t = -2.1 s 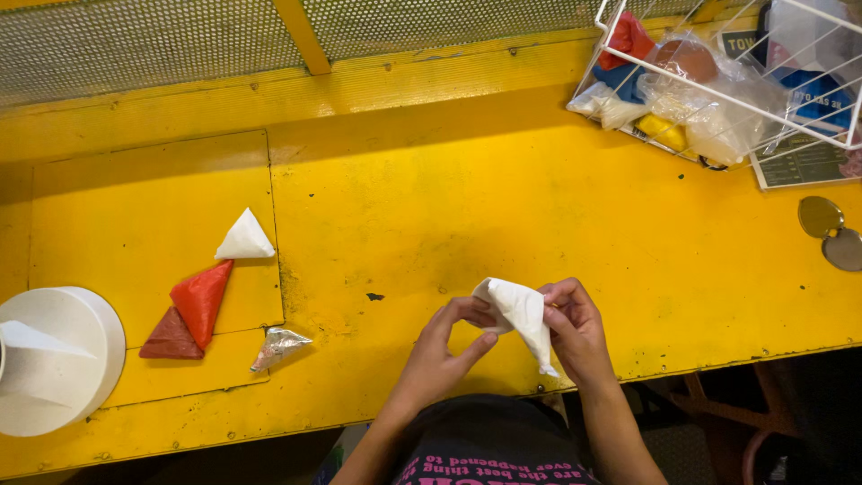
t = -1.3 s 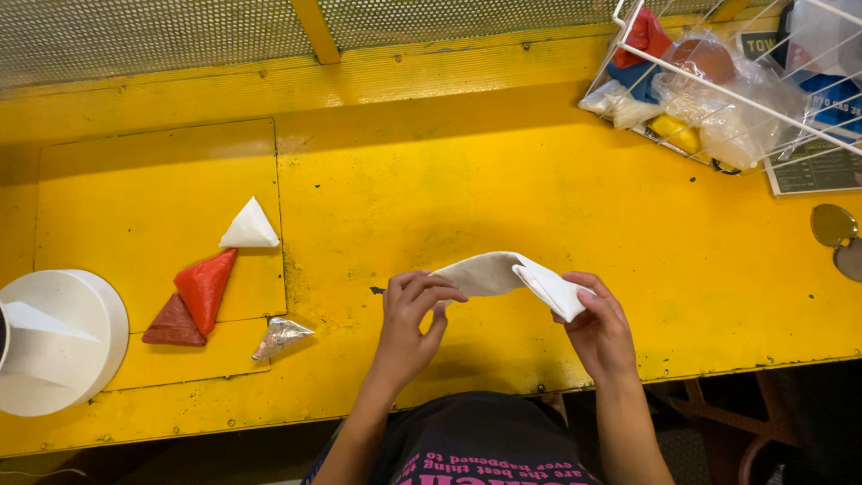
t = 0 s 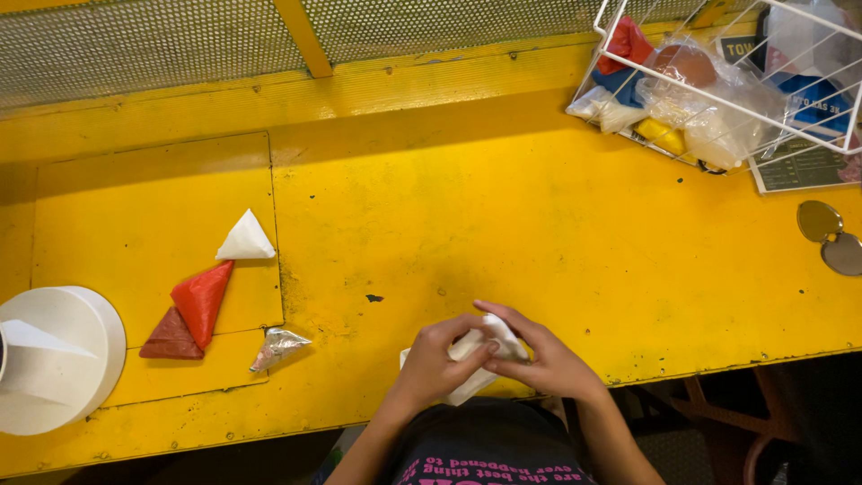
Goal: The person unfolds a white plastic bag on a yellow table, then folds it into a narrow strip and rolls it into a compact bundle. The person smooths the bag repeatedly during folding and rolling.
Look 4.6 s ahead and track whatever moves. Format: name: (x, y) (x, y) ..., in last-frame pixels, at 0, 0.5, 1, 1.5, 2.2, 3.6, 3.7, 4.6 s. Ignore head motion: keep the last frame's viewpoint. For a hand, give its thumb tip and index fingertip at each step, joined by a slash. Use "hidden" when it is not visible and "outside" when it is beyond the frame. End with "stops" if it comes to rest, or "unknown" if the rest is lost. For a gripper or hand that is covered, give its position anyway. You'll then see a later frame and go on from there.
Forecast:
white plastic bag: (474, 357) (493, 315) (492, 328) (503, 326) (479, 355) (472, 372) (473, 370) (440, 374)
left hand: (493, 347)/(486, 329) (479, 334)/(474, 288) (472, 333)/(476, 317) (500, 338)/(484, 272) (474, 347)/(479, 337) (496, 331)/(484, 331) (497, 331)/(488, 314) (487, 336)/(488, 321)
right hand: (492, 364)/(485, 311) (543, 301)/(557, 253) (537, 303)/(564, 246) (548, 292)/(534, 268) (529, 330)/(549, 264) (527, 333)/(525, 317) (534, 323)/(525, 311) (509, 357)/(510, 302)

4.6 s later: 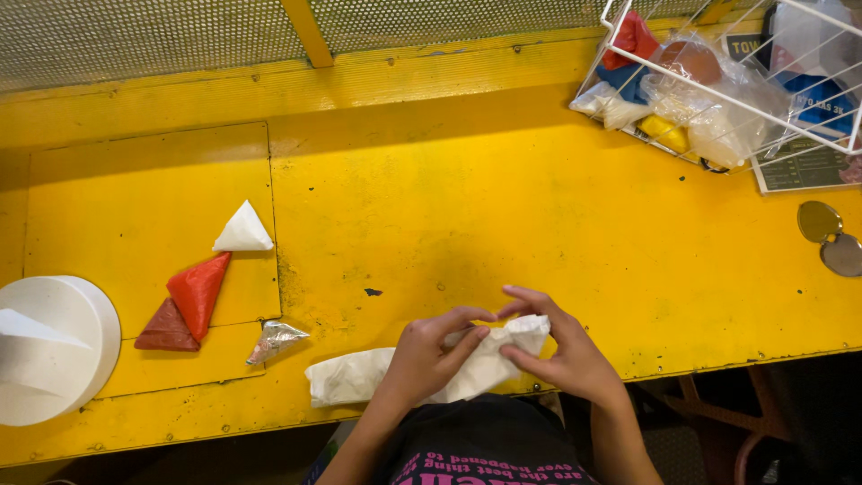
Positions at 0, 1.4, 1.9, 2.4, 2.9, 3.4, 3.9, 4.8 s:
white plastic bag: (438, 369) (543, 256) (472, 215) (479, 216) (481, 212) (510, 220) (487, 217) (459, 228)
left hand: (486, 332)/(487, 317) (464, 321)/(458, 302) (469, 329)/(436, 281) (465, 353)/(463, 323) (461, 323)/(454, 321) (452, 317)/(442, 309) (430, 316)/(436, 297) (505, 323)/(504, 275)
right hand: (507, 353)/(509, 298) (703, 279)/(720, 257) (492, 321)/(485, 309) (509, 316)/(502, 305) (484, 323)/(479, 318) (509, 303)/(520, 289) (548, 302)/(555, 299) (548, 291)/(562, 278)

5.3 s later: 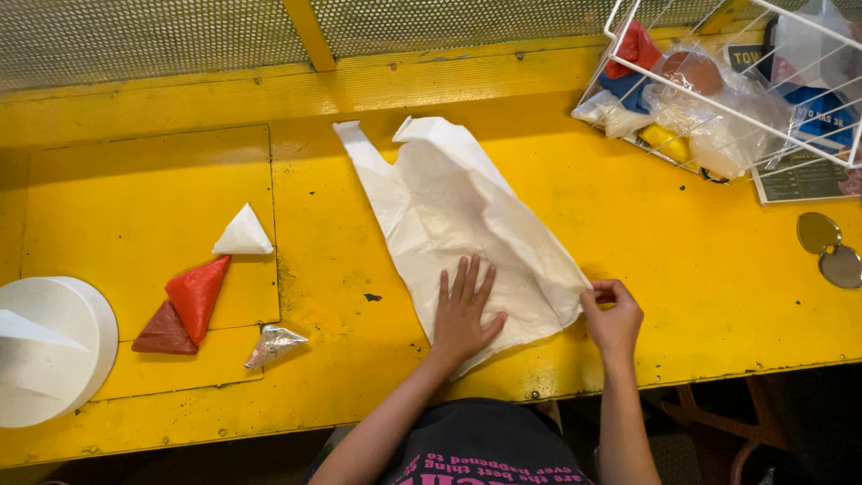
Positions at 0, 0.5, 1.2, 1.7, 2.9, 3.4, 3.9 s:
white plastic bag: (469, 242) (474, 243) (474, 242) (474, 242) (516, 235) (551, 281) (552, 275)
left hand: (503, 314)/(491, 266) (504, 315)/(493, 267) (469, 260)/(447, 217) (462, 217)/(443, 176) (471, 226)/(434, 189) (436, 309)/(429, 291) (448, 295)/(436, 281)
right hand: (587, 289)/(592, 284) (503, 288)/(512, 255) (493, 229)/(508, 192) (455, 208)/(456, 171) (460, 227)/(475, 189) (504, 302)/(502, 270) (458, 290)/(459, 285)

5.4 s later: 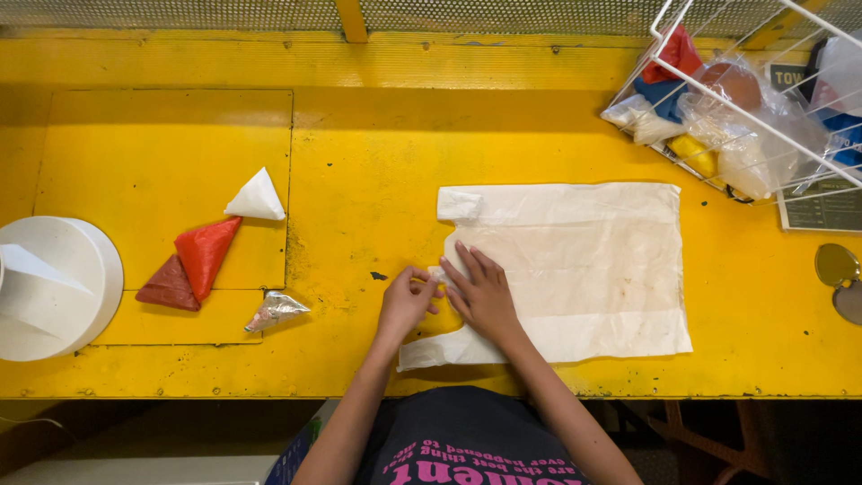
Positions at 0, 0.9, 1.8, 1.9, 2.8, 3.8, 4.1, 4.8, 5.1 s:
white plastic bag: (555, 273) (555, 274) (557, 275) (555, 273) (554, 271) (517, 291) (507, 285) stops
left hand: (436, 280)/(430, 280) (434, 267)/(425, 259) (434, 268)/(442, 260) (435, 269)/(436, 255) (430, 273)/(423, 254) (463, 215)/(436, 175) (463, 223)/(421, 173) (376, 158)/(379, 171) (371, 163)/(363, 172)
right hand: (446, 290)/(441, 258) (446, 290)/(452, 248) (448, 291)/(442, 260) (449, 296)/(435, 271) (450, 294)/(446, 266) (496, 277)/(503, 251) (559, 230)/(584, 200) (581, 223)/(615, 196) (579, 226)/(614, 196)

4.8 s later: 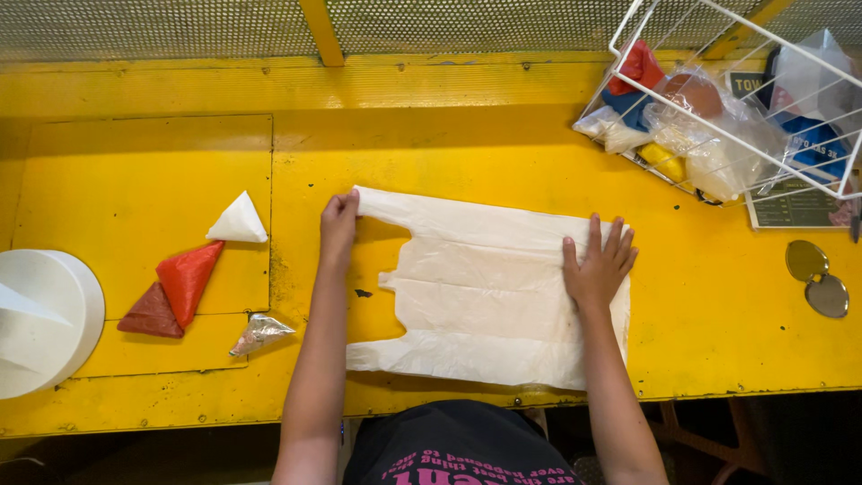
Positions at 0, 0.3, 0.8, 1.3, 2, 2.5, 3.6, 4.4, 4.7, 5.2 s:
white plastic bag: (498, 291) (498, 292) (496, 294) (500, 300) (500, 274) (501, 274) (520, 278) (513, 259) (509, 256) (511, 251)
left hand: (359, 176)/(362, 188) (354, 181)/(346, 190) (351, 192)/(341, 193) (461, 244)/(442, 205) (488, 294)/(480, 252) (475, 337)/(477, 300) (376, 329)/(366, 337) (341, 311)/(340, 316) (337, 302)/(331, 313) (330, 294)/(337, 305)
right hand: (563, 231)/(594, 203) (561, 233)/(593, 203) (564, 238)/(603, 203) (549, 251)/(582, 220) (528, 275)/(554, 243) (549, 288)/(565, 261) (660, 311)/(659, 322) (650, 313)/(645, 319) (638, 312)/(639, 319) (638, 307)/(639, 312)

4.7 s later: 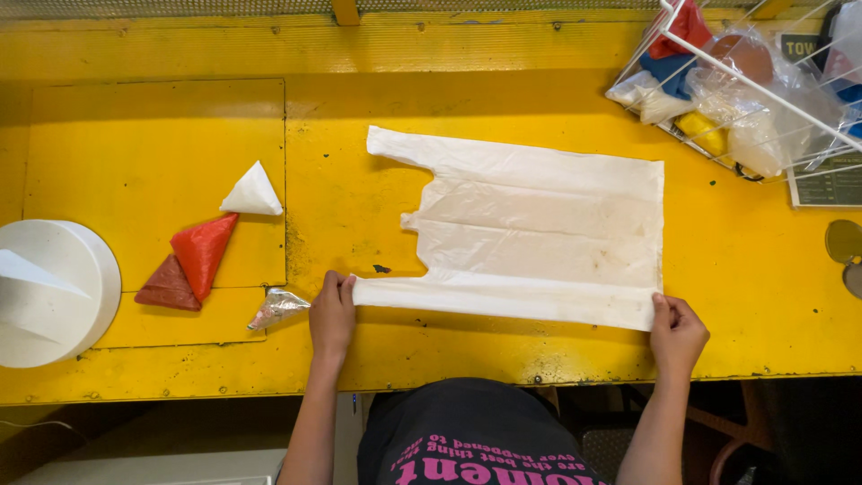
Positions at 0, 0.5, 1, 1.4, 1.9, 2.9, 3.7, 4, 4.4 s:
left hand: (351, 276)/(344, 288) (344, 268)/(351, 280) (355, 269)/(358, 282) (363, 265)/(362, 272) (358, 251)/(365, 255) (417, 192)/(410, 197) (431, 234)/(423, 198) (469, 259)/(459, 218) (457, 259)/(439, 217)
right hand: (657, 291)/(658, 298) (657, 286)/(658, 291) (656, 287)/(659, 293) (663, 281)/(665, 288) (659, 283)/(661, 289) (659, 283)/(661, 290) (652, 280)/(677, 272) (568, 264)/(592, 234) (581, 268)/(607, 237)

